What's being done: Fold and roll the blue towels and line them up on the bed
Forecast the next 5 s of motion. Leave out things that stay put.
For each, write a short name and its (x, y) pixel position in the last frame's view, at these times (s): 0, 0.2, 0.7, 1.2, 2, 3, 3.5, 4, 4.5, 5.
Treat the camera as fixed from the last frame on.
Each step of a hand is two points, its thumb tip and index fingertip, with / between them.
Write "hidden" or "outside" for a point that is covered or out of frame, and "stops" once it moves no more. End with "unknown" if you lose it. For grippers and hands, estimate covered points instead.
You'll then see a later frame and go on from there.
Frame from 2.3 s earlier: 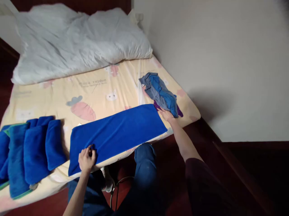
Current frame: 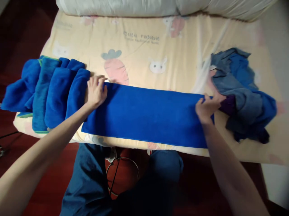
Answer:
blue towel: (147, 117) (151, 114) (150, 115) (151, 126) stops
left hand: (109, 87)/(109, 80) (120, 96)/(118, 86) (114, 90)/(110, 79) (103, 123)/(101, 110) (93, 133)/(95, 126) (107, 95)/(102, 85) (104, 96)/(99, 83) (92, 163)/(84, 148) (92, 181)/(94, 165) (93, 181)/(94, 165)
right hand: (198, 99)/(202, 92) (181, 100)/(184, 92) (203, 97)/(213, 89) (183, 128)/(186, 117) (209, 139)/(216, 134) (200, 108)/(210, 102) (211, 108)/(217, 101) (200, 176)/(197, 161) (162, 196)/(156, 180) (150, 170)/(149, 157)

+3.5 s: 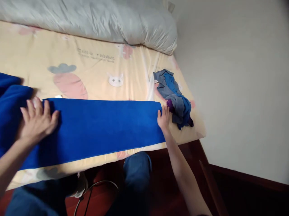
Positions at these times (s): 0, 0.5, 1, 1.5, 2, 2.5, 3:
blue towel: (102, 129) (102, 129) (102, 129) (102, 129) (102, 129) (102, 129) (115, 125)
left hand: (56, 117)/(48, 103) (38, 214)/(20, 197) outside/(42, 215) outside/(43, 215) outside/(62, 198) (110, 116)/(113, 113) (118, 104)/(119, 101)
right hand: (160, 112)/(163, 106) (160, 169)/(158, 156) (133, 206)/(127, 192) (119, 184)/(118, 170) (117, 163)/(116, 156) (120, 155)/(122, 148) (118, 151)/(117, 154)

